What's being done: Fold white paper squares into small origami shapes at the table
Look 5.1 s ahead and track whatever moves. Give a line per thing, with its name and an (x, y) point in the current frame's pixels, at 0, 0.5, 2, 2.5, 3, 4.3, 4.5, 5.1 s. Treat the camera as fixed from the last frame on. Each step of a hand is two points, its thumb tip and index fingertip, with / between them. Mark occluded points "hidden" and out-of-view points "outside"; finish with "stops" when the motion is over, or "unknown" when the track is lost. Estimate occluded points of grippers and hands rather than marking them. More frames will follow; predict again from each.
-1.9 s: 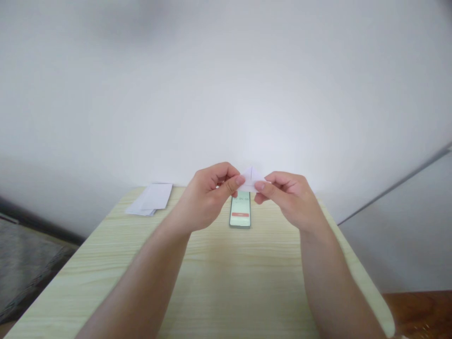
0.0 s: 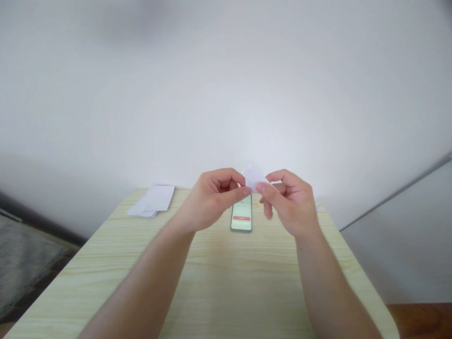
left hand: (253, 190)/(246, 195) (253, 190)/(250, 180) (252, 185)/(235, 178) (251, 184)/(241, 180) (251, 186)/(243, 198) (245, 182)/(238, 196) (248, 184)/(240, 197) (250, 187)/(243, 200)
right hand: (259, 186)/(263, 187) (262, 186)/(263, 180) (263, 185)/(271, 187) (261, 187)/(270, 187) (257, 190)/(257, 188) (264, 185)/(260, 198) (256, 191)/(255, 198) (254, 191)/(256, 206)

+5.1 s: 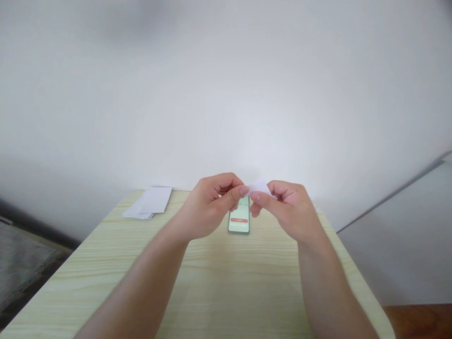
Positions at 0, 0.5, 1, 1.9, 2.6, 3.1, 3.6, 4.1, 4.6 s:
folded white origami paper: (259, 188) (249, 183) (252, 186) (252, 189) (252, 189) (254, 190) (256, 189) (264, 196) (267, 201)
left hand: (249, 189)/(241, 202) (239, 183)/(231, 198) (242, 187)/(234, 202) (247, 186)/(250, 186) (248, 186)/(248, 184) (250, 190)/(248, 186) (252, 192)/(249, 180) (255, 199)/(260, 184) (259, 208)/(266, 191)
right hand: (253, 193)/(254, 208) (265, 188)/(261, 200) (262, 192)/(263, 203) (254, 196)/(255, 192) (254, 198)/(255, 193) (255, 196)/(257, 194) (259, 190)/(258, 192) (262, 190)/(253, 193) (254, 199)/(256, 205)

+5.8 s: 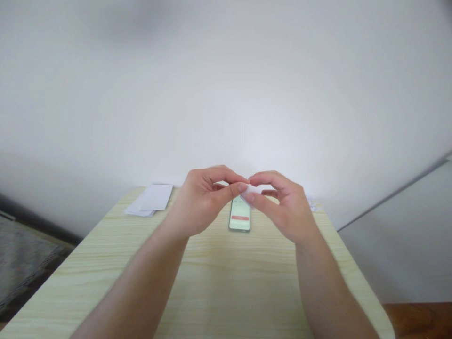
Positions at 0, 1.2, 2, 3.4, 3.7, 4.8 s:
left hand: (249, 185)/(251, 186) (247, 183)/(243, 191) (252, 190)/(249, 190) (240, 192)/(256, 188) (239, 193)/(256, 190) (248, 189)/(250, 185)
right hand: (251, 194)/(251, 186) (250, 192)/(247, 194) (255, 189)/(257, 187) (261, 185)/(267, 179) (260, 183)/(264, 179) (254, 186)/(256, 183)

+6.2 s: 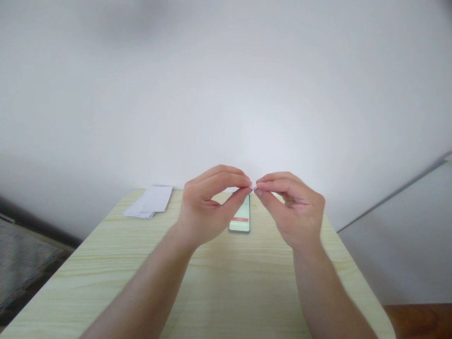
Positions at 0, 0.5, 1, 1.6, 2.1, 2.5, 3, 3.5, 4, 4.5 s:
folded white origami paper: (254, 186) (255, 187) (255, 183) (248, 186) (252, 184) (255, 189) (252, 193) (249, 196) (249, 195) (252, 191)
left hand: (249, 192)/(256, 189) (247, 192)/(254, 190) (244, 190)/(254, 190) (241, 174)/(242, 188) (245, 177)/(245, 189) (250, 186)/(251, 194) (249, 187)/(248, 193) stops
right hand: (260, 193)/(257, 189) (264, 189)/(261, 183) (265, 175)/(259, 187) (259, 187)/(255, 205) (249, 191)/(243, 194) (249, 196)/(248, 202) (253, 193)/(249, 198) (248, 193)/(245, 203) (246, 193)/(246, 204) (247, 196)/(246, 207)

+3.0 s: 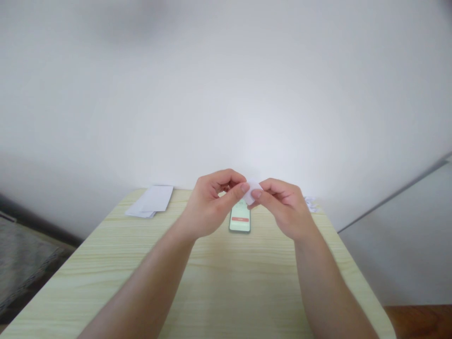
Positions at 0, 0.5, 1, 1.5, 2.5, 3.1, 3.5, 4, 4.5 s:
left hand: (250, 186)/(249, 192) (251, 187)/(250, 192) (252, 186)/(248, 193) (250, 187)/(248, 190) (244, 187)/(236, 198) (246, 202)/(248, 191) (246, 197)/(245, 191) (247, 193)/(239, 190) (249, 192)/(242, 188)
right hand: (255, 193)/(250, 198) (249, 193)/(246, 202) (248, 193)/(247, 203) (248, 196)/(247, 206) (256, 193)/(256, 201) (257, 192)/(256, 202) (260, 201)/(262, 190) (260, 192)/(264, 191) (259, 190)/(261, 181)

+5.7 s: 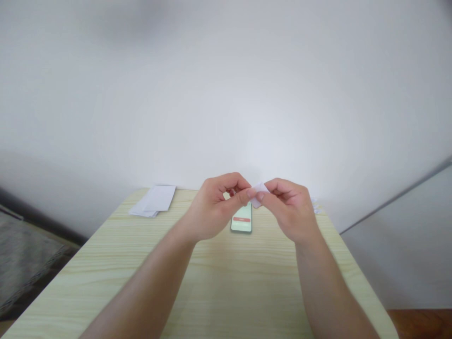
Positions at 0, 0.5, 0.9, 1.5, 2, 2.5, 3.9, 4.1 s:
left hand: (256, 192)/(252, 200) (251, 189)/(249, 196) (252, 191)/(249, 196) (248, 188)/(244, 193) (248, 189)/(244, 194) (250, 193)/(246, 198) (253, 197)/(250, 190) (250, 193)/(247, 189)
right hand: (257, 193)/(255, 199) (259, 192)/(257, 196) (259, 192)/(257, 196) (262, 190)/(258, 191) (261, 192)/(257, 193) (252, 198)/(253, 201) (261, 193)/(262, 188) (260, 193)/(260, 188)

